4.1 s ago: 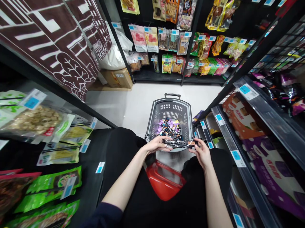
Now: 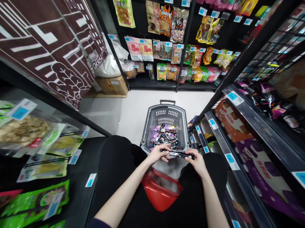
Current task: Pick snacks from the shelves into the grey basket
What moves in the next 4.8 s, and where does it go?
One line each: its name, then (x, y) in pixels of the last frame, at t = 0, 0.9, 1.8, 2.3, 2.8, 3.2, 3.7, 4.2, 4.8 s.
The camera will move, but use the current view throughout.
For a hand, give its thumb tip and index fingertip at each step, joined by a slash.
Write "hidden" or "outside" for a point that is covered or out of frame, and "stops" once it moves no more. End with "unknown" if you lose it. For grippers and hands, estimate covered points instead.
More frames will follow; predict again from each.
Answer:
black snack stick packet: (177, 153) (179, 151) (177, 147) (170, 148) hidden hidden hidden hidden hidden
black snack stick packet: hidden hidden hidden hidden hidden outside (219, 141) (175, 149) (177, 150)
left hand: (171, 152)/(171, 152) (169, 151)/(166, 145) (166, 146)/(167, 144) (158, 142)/(156, 145) (162, 148)/(161, 150) (163, 150)/(162, 150) (166, 139)/(172, 137) (166, 144)/(165, 140) (170, 150)/(170, 147)
right hand: (185, 157)/(186, 153) (188, 152)/(192, 150) (190, 152)/(188, 150) (186, 144)/(186, 149) outside outside (236, 146)/(229, 150) (185, 149)/(186, 146) (186, 154)/(187, 150)

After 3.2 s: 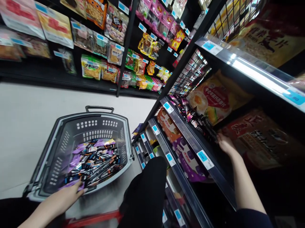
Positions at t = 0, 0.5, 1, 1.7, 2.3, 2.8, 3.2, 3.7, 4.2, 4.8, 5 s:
black snack stick packet: (210, 132) (155, 152) (107, 177) (111, 178) (110, 182) (108, 179) (109, 177) (110, 173) hidden hidden hidden
left hand: (86, 188)/(84, 189) (89, 170)/(103, 162) (89, 177)/(90, 171) (97, 184)/(100, 178) (98, 190)/(95, 190) (95, 185)/(88, 178) (85, 186)/(92, 175) (90, 178)/(89, 179) (81, 184)/(76, 188) (86, 190)/(89, 186) (83, 192)/(87, 186)
right hand: (217, 136)/(215, 137) (167, 152)/(164, 157) (123, 172)/(125, 168) (125, 177)/(127, 171) (123, 176)/(129, 179) (122, 175)/(131, 172) (133, 170)/(133, 167) (127, 169)/(128, 172) (124, 153)/(127, 152) (205, 137)/(205, 136) (212, 135)/(210, 137)

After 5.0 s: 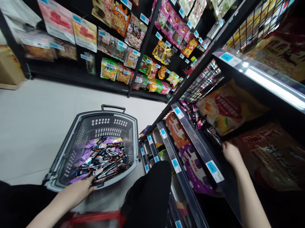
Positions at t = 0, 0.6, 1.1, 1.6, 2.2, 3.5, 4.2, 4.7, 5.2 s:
black snack stick packet: (213, 136) (132, 173) (121, 175) (120, 176) (122, 181) (120, 173) (124, 173) (123, 173) (117, 190)
left hand: (94, 187)/(98, 181) (104, 174)/(113, 158) (107, 178)/(109, 168) (109, 181)/(110, 174) (108, 191)/(113, 180) (99, 183)/(101, 172) (104, 174)/(94, 185) (106, 172)/(103, 178) (107, 200)/(110, 191)
right hand: (223, 144)/(221, 146) (144, 165)/(144, 170) (135, 171)/(137, 167) (137, 173)/(138, 168) (134, 178)/(137, 175) (143, 167)/(143, 164) (142, 165)/(144, 173) (141, 166)/(141, 168) (130, 179)/(132, 177)

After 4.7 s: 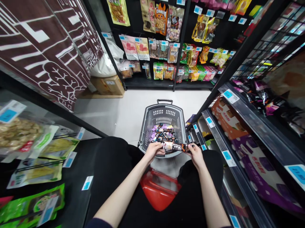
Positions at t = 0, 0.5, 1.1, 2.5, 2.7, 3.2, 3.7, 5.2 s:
black snack stick packet: (175, 147) (172, 158) (173, 157) hidden hidden hidden hidden hidden
black snack stick packet: hidden hidden hidden outside outside (182, 152) (174, 150) (175, 155)
left hand: (164, 143)/(163, 147) (167, 162)/(168, 157) (171, 162)/(167, 163) (165, 150)/(167, 148) (165, 149)/(167, 146) (162, 148)/(169, 137) (167, 152)/(168, 146) (172, 155)/(170, 153)
right hand: (188, 144)/(188, 147) (181, 153)/(182, 152) (181, 148)/(182, 150) outside outside (201, 145)/(198, 147) (186, 151)/(186, 147) (180, 154)/(186, 155)

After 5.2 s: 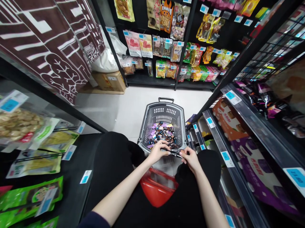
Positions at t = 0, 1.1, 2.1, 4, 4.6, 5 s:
black snack stick packet: (174, 153) (176, 156) (179, 158) hidden hidden hidden
black snack stick packet: hidden hidden hidden hidden outside (256, 177)
left hand: (171, 153)/(170, 151) (175, 160)/(173, 160) (168, 174)/(181, 153) unknown
right hand: (179, 152)/(186, 154) (182, 150)/(184, 149) (191, 145)/(190, 145) (227, 138)/(221, 134) outside outside/(283, 198)

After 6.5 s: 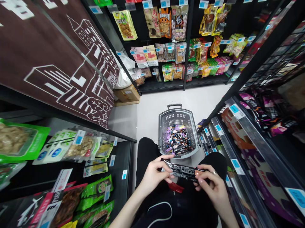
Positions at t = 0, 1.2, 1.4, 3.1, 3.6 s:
black snack stick packet: (183, 172) (190, 183) (188, 179) hidden hidden
left hand: (173, 173)/(171, 175) (165, 176)/(166, 177) (169, 185)/(170, 169) unknown
right hand: (197, 177)/(197, 182) (223, 191)/(216, 180) (213, 199)/(209, 181) outside outside

